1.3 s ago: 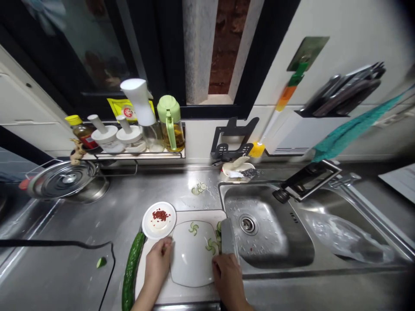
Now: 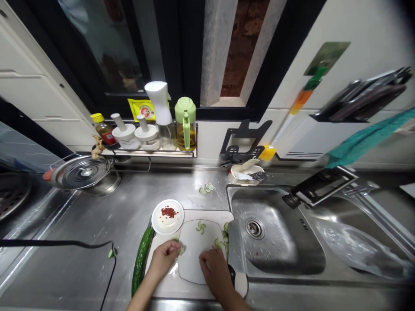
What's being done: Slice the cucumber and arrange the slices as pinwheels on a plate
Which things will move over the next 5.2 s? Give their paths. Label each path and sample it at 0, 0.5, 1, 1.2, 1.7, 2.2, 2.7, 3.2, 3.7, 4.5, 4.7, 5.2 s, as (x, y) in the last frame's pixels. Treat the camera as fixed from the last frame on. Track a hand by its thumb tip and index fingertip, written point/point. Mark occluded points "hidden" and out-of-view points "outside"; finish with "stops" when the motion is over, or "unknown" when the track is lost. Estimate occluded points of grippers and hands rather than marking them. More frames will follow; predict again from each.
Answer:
thin cucumber slice: (182, 250) (198, 257) (202, 260) (202, 262) (202, 271) stops
thin cucumber slice: hidden hidden hidden hidden hidden hidden hidden hidden hidden hidden (174, 244) (196, 253)
left hand: (182, 246)/(180, 251) (197, 249)/(195, 256) (202, 257)/(199, 255) (202, 258)/(201, 255) (197, 265)/(201, 270) (194, 264)/(198, 264) (197, 264)/(199, 268) (196, 264)/(198, 268) (171, 247)/(173, 243) (171, 245)/(171, 249) (174, 244)/(172, 247) (196, 251)/(193, 252)
right hand: (204, 259)/(201, 263) (204, 254)/(202, 260) (206, 261)/(203, 265) (208, 264)/(204, 269) (209, 273)/(206, 273) (207, 273)/(203, 278) (207, 282)/(203, 286) (207, 281)/(204, 287) (209, 277)/(205, 281) (209, 278)/(205, 283) (207, 274)/(203, 280) (199, 251)/(197, 254)

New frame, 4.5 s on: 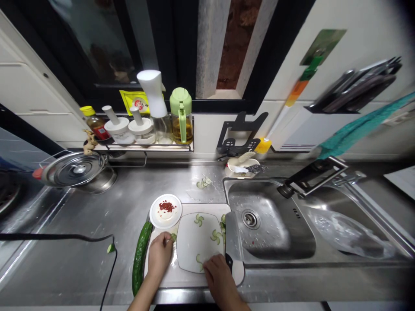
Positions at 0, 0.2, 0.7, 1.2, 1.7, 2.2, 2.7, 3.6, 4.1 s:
thin cucumber slice: hidden (173, 237) (195, 244) (198, 246) (198, 254) (199, 261) stops
left hand: (171, 238)/(171, 242) (173, 237)/(171, 240) (195, 242)/(192, 243) (196, 241)/(195, 246) (195, 255)/(194, 256) (192, 263)/(196, 265) (192, 263)/(196, 267) (178, 246)/(181, 247) (170, 239)/(171, 237)
right hand: (208, 266)/(204, 271) (206, 263)/(202, 268) (198, 242)/(196, 245) (201, 245)/(199, 248) (204, 253)/(199, 254) (204, 253)/(202, 257) (202, 253)/(202, 257) (206, 253)/(204, 258) (209, 257)/(207, 262)

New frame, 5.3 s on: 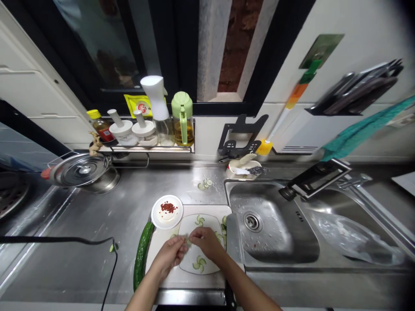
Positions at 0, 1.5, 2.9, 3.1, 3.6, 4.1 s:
left hand: (187, 234)/(185, 241) (177, 241)/(180, 244) (179, 240)/(178, 240) (170, 239)/(168, 237) (171, 240)/(172, 237) (172, 240)/(173, 240)
right hand: (192, 238)/(189, 241) (188, 234)/(187, 237) (193, 245)/(187, 238) (194, 244)/(189, 239) (194, 248)/(192, 248) (194, 250)/(193, 252)

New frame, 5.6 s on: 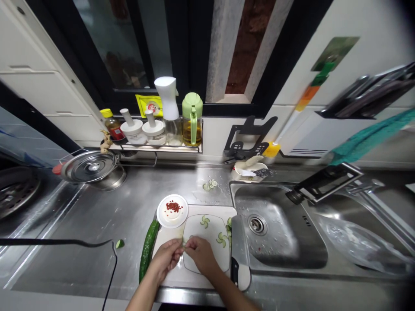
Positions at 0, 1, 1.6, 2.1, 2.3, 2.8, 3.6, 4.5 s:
thin cucumber slice: (184, 247) (190, 244) (191, 239) stops
left hand: (184, 239)/(182, 245) (192, 242)/(187, 242) (186, 238)/(188, 239) (186, 237)/(188, 240) (185, 237)/(188, 240) (184, 236)/(188, 237) (185, 235)/(188, 238) (172, 222)/(174, 223)
right hand: (188, 249)/(187, 249) (194, 249)/(193, 252) (198, 246)/(197, 243) (198, 246)/(196, 243) (199, 246)/(196, 243) (199, 243)/(195, 243) (192, 254)/(190, 252) (200, 253)/(197, 256)

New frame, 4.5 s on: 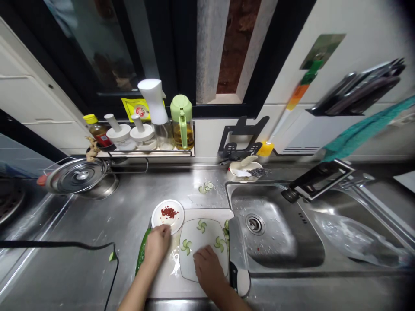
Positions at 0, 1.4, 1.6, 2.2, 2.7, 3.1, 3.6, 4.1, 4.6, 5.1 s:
left hand: (168, 229)/(170, 230) (184, 245)/(186, 251) (184, 245)/(186, 252) (185, 246)/(186, 251) (185, 246)/(187, 250) stops
right hand: (197, 260)/(194, 263) (197, 252)/(191, 253) (194, 251)/(188, 250) (193, 250)/(187, 251) (192, 250)/(188, 252) (194, 251)/(189, 253) (194, 251)/(188, 253) (192, 252)/(188, 253) (192, 252)/(188, 252) (193, 252)/(188, 250)

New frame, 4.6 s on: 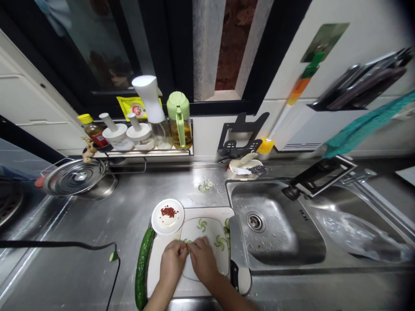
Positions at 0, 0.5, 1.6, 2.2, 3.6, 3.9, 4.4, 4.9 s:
left hand: (185, 244)/(187, 250) (183, 246)/(185, 247) (161, 212)/(161, 213) (160, 212)/(161, 214) (199, 226)/(202, 227) stops
right hand: (192, 251)/(188, 251) (193, 251)/(188, 249) (198, 253)/(193, 254) (200, 254)/(194, 256) (208, 235)/(202, 228) stops

